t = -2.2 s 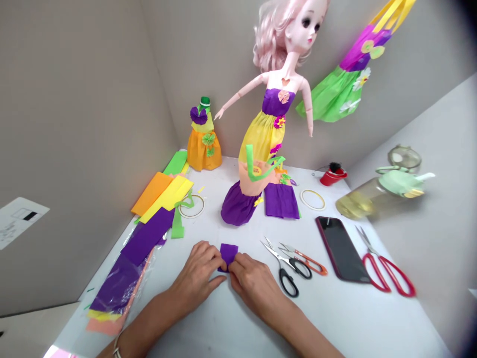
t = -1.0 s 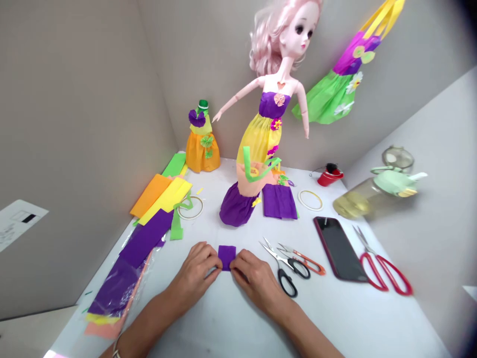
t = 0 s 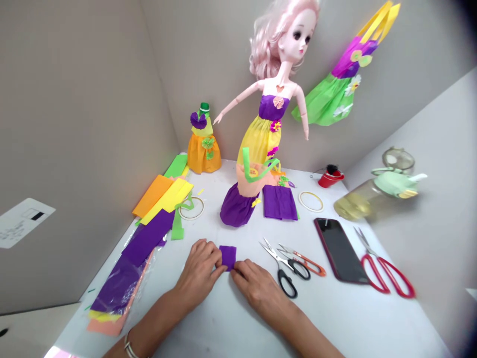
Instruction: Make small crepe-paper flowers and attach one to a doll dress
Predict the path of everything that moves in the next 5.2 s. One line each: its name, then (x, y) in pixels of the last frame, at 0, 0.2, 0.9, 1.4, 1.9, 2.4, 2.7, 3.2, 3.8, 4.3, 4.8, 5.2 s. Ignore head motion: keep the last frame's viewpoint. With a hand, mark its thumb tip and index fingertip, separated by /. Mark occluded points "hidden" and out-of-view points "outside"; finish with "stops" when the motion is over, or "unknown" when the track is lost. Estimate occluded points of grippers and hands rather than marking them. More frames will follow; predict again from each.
right hand: (239, 281)/(231, 278) (238, 279)/(232, 279) (240, 274)/(231, 277) (234, 278)/(230, 269) (236, 269)/(232, 272) (238, 265)/(233, 269) (236, 263)/(233, 267) (240, 272)/(233, 272) (248, 269)/(243, 275) (275, 156)/(271, 153) (252, 172)/(259, 177) (253, 165)/(262, 176)

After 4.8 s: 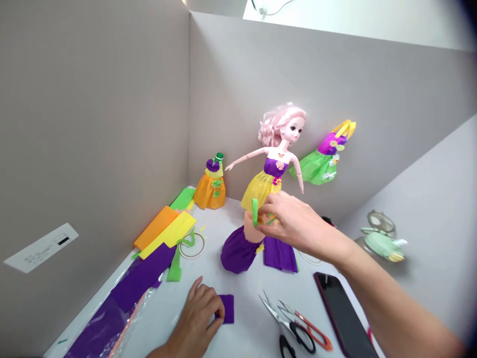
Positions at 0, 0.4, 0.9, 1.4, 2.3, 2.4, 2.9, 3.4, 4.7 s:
peach and purple doll dress with green straps: (247, 239) (247, 238) (245, 237) (233, 213) (228, 204) stops
left hand: (211, 314)/(220, 320) (212, 314)/(220, 319) (211, 314)/(220, 319) (212, 311)/(220, 318) (211, 312)/(220, 317) (212, 313)/(220, 318) (218, 313)/(221, 319) (227, 320)/(223, 330) (226, 321)/(223, 330)
right hand: (260, 222)/(265, 227) (261, 215)/(268, 226) (264, 219)/(271, 226) (249, 197)/(250, 198) (256, 170)/(253, 177) (258, 209)/(255, 216) (235, 334)/(224, 325) (240, 339)/(232, 332) (240, 334)/(235, 341)

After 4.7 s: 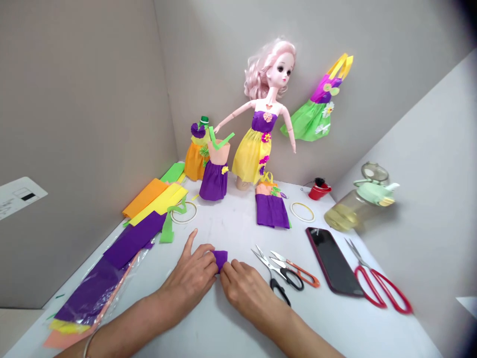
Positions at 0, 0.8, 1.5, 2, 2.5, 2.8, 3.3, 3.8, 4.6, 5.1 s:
left hand: (218, 269)/(215, 277) (212, 268)/(214, 275) (211, 272)/(212, 276) (210, 267)/(212, 273) (209, 266)/(212, 272) (209, 266)/(211, 274) (205, 268)/(211, 277) (215, 262)/(212, 269) (214, 274)/(215, 271) (213, 270)/(215, 275)
right hand: (231, 279)/(227, 285) (224, 275)/(223, 275) (226, 274)/(224, 279) (229, 270)/(224, 277) (229, 268)/(224, 272) (230, 268)/(227, 275) (233, 278)/(229, 283) (236, 282)/(227, 282) (231, 272)/(227, 277) (225, 279)/(223, 275)

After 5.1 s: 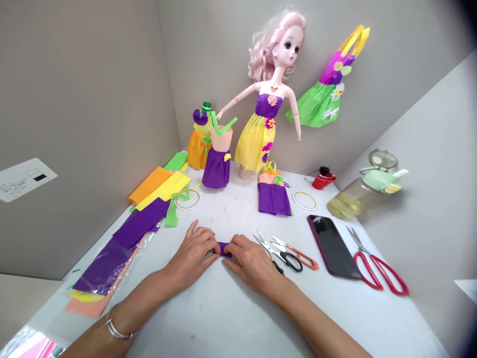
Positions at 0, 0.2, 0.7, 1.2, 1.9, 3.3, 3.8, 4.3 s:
right hand: (228, 259)/(226, 256) (229, 255)/(226, 260) (233, 252)/(228, 254) (234, 252)/(229, 256) (235, 258)/(234, 264) (238, 257)/(232, 262) (234, 254)/(231, 258) (232, 258)/(229, 260)

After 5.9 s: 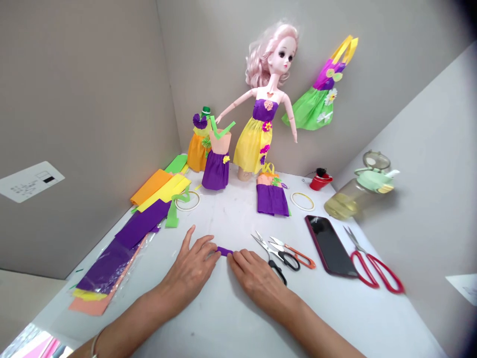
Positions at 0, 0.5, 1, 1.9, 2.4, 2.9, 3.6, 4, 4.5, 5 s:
left hand: (212, 258)/(222, 256) (221, 271)/(233, 259) (212, 259)/(222, 259) (225, 251)/(222, 258) (224, 251)/(223, 257) (224, 249)/(224, 257) (224, 247)/(223, 256) (223, 246)/(222, 255) (223, 245)/(222, 255) (224, 250)/(224, 256)
right hand: (242, 267)/(229, 263) (243, 270)/(231, 264) (241, 264)/(234, 268) (235, 265)/(230, 264) (234, 263)/(230, 261) (236, 256)/(235, 262) (319, 108)/(327, 90) unknown

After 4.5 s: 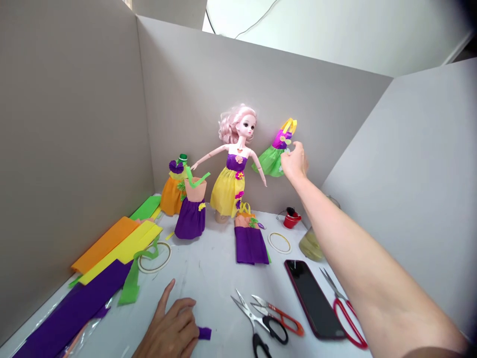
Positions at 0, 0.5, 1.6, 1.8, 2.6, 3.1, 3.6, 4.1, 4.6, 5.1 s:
small piece of purple crepe paper: (203, 333) (201, 335) (198, 334) (199, 335) (199, 337) (200, 348) (199, 344) (198, 344) (203, 330) (210, 330)
left hand: (195, 326)/(193, 342) (196, 334)/(195, 344) (195, 335)/(195, 342) (195, 335)/(196, 341) (193, 333)/(193, 342) (194, 343)/(197, 348) (192, 337)/(193, 345) (188, 334)/(191, 344) (193, 333)/(191, 337) (200, 338)/(196, 341)
right hand: (285, 155)/(290, 144) (223, 300)/(218, 310) (211, 338)/(207, 347) (211, 336)/(207, 346) (210, 336)/(204, 340) (207, 343)/(201, 356) (210, 337)/(203, 346) (211, 337)/(204, 347) (209, 329)/(209, 334) (203, 342)/(204, 352)

